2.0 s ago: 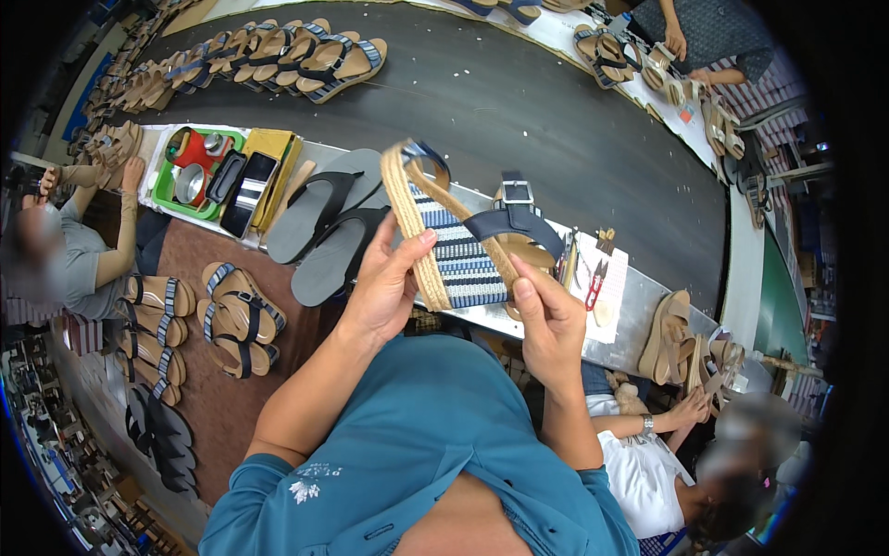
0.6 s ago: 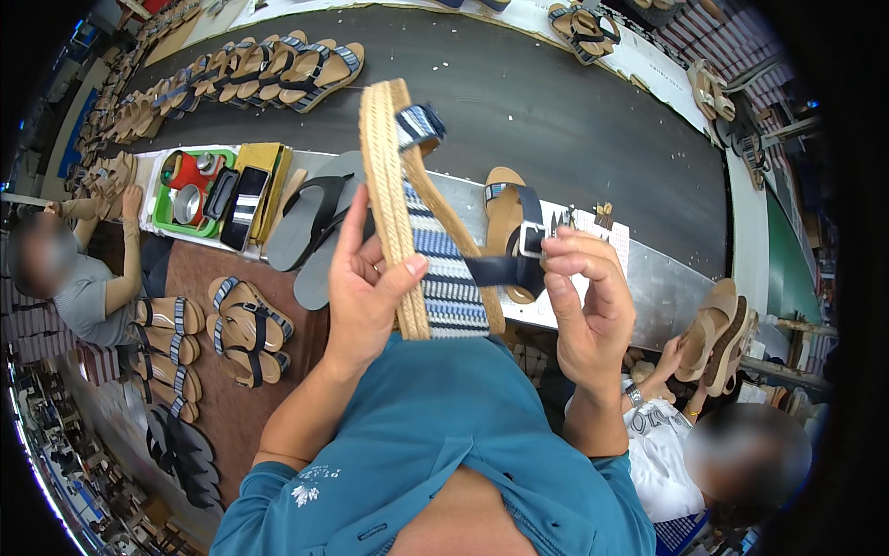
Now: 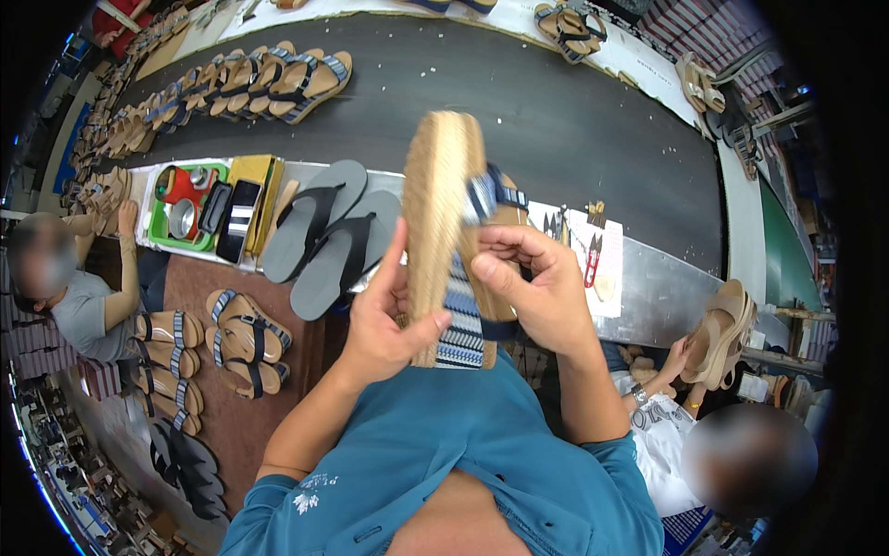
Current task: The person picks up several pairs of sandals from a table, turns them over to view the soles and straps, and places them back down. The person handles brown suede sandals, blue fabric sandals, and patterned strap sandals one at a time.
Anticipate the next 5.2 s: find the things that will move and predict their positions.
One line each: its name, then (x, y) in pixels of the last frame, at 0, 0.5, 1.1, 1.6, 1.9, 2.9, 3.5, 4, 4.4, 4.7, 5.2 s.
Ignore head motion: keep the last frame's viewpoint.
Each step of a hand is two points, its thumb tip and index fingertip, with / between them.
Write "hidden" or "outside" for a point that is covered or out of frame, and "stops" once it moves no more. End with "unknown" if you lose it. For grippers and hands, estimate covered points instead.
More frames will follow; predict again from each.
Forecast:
blue striped wedge sandal: (451, 247) (441, 239) (483, 302) stops
blue striped wedge sandal: (506, 215) (506, 215) (505, 225) (551, 196) (547, 277) (520, 236) (488, 211) (487, 207) (481, 211) (478, 225) (482, 226)
left hand: (444, 311)/(396, 220) (397, 225)/(428, 212) (434, 250)/(432, 234) (519, 244)/(494, 161) (513, 252)/(506, 194) (472, 207)/(484, 193) (483, 228)/(428, 159) (485, 249)/(393, 166) (476, 243)/(396, 171) (471, 249)/(394, 179) (465, 251)/(404, 184)
right hand: (472, 268)/(474, 246) (534, 240)/(532, 229) (538, 254)/(546, 236) (637, 229)/(647, 193) (576, 234)/(594, 170) (530, 287)/(541, 253) (544, 273)/(536, 252) (549, 273)/(531, 263) (543, 268)/(528, 257) (538, 279)/(522, 262) (530, 277)/(516, 268)

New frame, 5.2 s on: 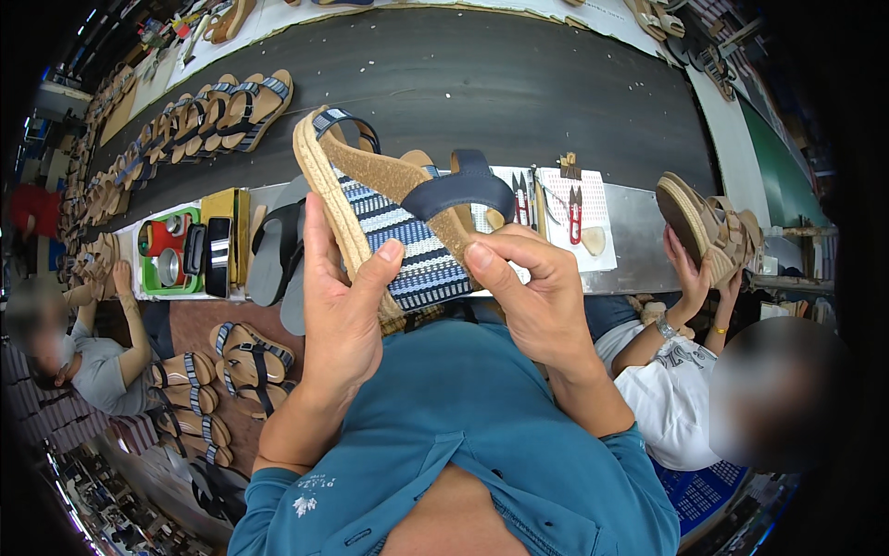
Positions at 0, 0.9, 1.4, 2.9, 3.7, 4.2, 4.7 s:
blue striped wedge sandal: (396, 215) (350, 193) (357, 192) (462, 160) (472, 202) (487, 224) (497, 234)
left hand: (395, 244)/(333, 190) (347, 221)/(284, 184) (360, 221)/(288, 187) (423, 267)/(383, 200) (384, 147)/(351, 103) (445, 185)/(423, 118) (453, 169)/(447, 106)
right hand: (467, 255)/(457, 247) (529, 238)/(504, 217) (463, 245)/(462, 222) (482, 252)/(481, 200) (488, 261)/(531, 213) (484, 281)/(499, 229) (533, 251)/(469, 265)

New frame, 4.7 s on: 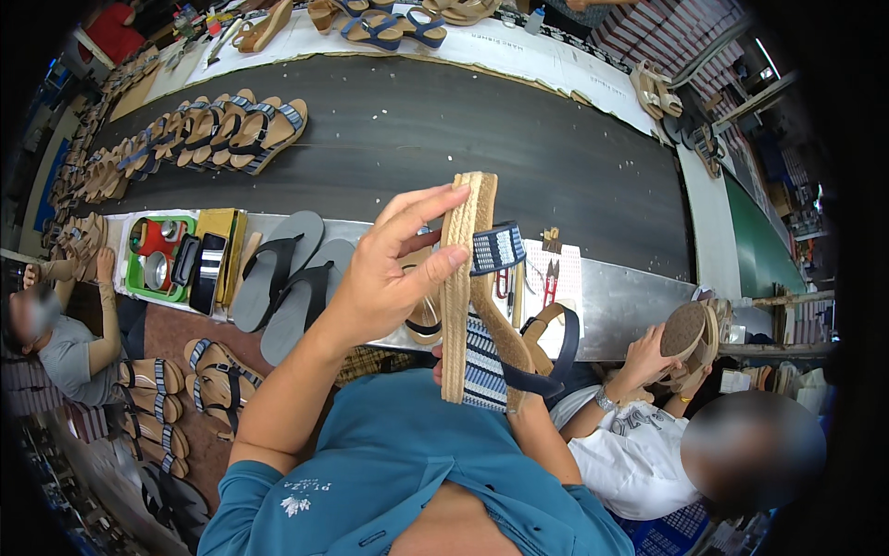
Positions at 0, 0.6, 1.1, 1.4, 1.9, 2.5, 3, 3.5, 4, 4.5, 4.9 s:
blue striped wedge sandal: (422, 299) (422, 299) (422, 299) (407, 213) (467, 73) (498, 51) (492, 48) stops
blue striped wedge sandal: (483, 303) (487, 268) (459, 259) (474, 251) (506, 88) (497, 34) (510, 41) stops
blue striped wedge sandal: (276, 136) (276, 136) (276, 136) (276, 136) (276, 136) (276, 136) (300, 125) (340, 172) (209, 225) (246, 265) (242, 309)
blue striped wedge sandal: (253, 132) (253, 132) (253, 132) (253, 132) (253, 132) (253, 132) (270, 122) (264, 252) (165, 357) (196, 329) (198, 311)
left hand: (461, 250)/(465, 191) (375, 285)/(375, 272) (377, 303)/(376, 292) (373, 286)/(372, 277) (246, 144)/(235, 131) (235, 136)/(220, 130) (272, 122)/(266, 125) (263, 150)/(254, 167) (99, 268)/(112, 239) (171, 301)/(178, 287) (181, 338)/(187, 325)
right hand: (512, 320)/(452, 326) (490, 294)/(480, 292) (455, 289)/(466, 296) (464, 259)/(478, 268) (500, 77)/(512, 86) (506, 23)/(517, 33) (406, 207)/(410, 205) outside (494, 242)/(505, 231) (479, 327)/(471, 316) (449, 335)/(455, 334)

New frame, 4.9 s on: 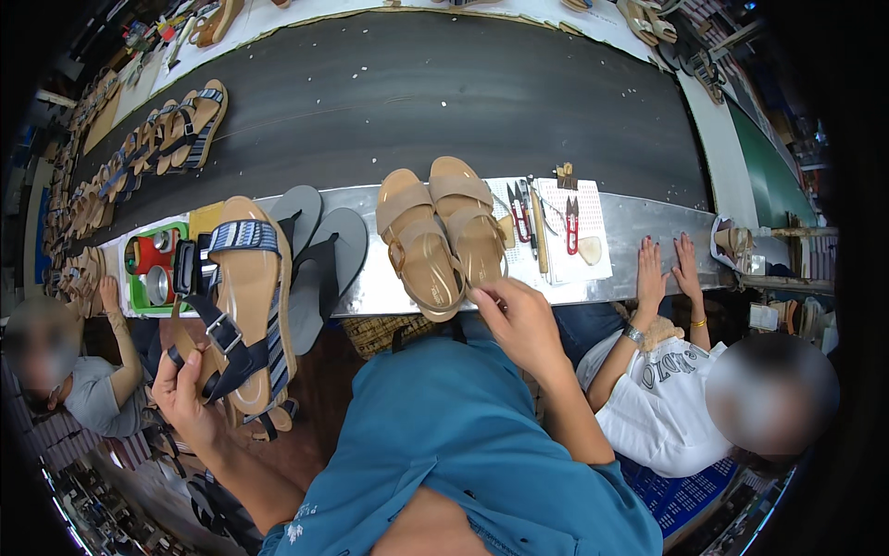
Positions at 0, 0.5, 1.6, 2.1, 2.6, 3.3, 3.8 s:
blue striped wedge sandal: (247, 306) (232, 342) (240, 328) (550, 148) (532, 203) (520, 227) (538, 220)
blue striped wedge sandal: (201, 320) (202, 390) (215, 370) (415, 163) (423, 234) (385, 230) (406, 232)
pair of tan suede sandals: (443, 236) (426, 228) (366, 240) (339, 242) stops
left hand: (189, 354)/(193, 339) (190, 402)/(191, 390) (201, 386)/(203, 374) (421, 284)/(400, 276) (419, 248)/(406, 197) (383, 258)/(334, 209) (404, 270)/(335, 217)
right hand: (475, 293)/(481, 290) (441, 230)/(452, 234) (382, 247)/(394, 250) (480, 288)/(537, 161) (518, 321)/(548, 222) (518, 302)/(555, 260) (531, 303)/(565, 270)

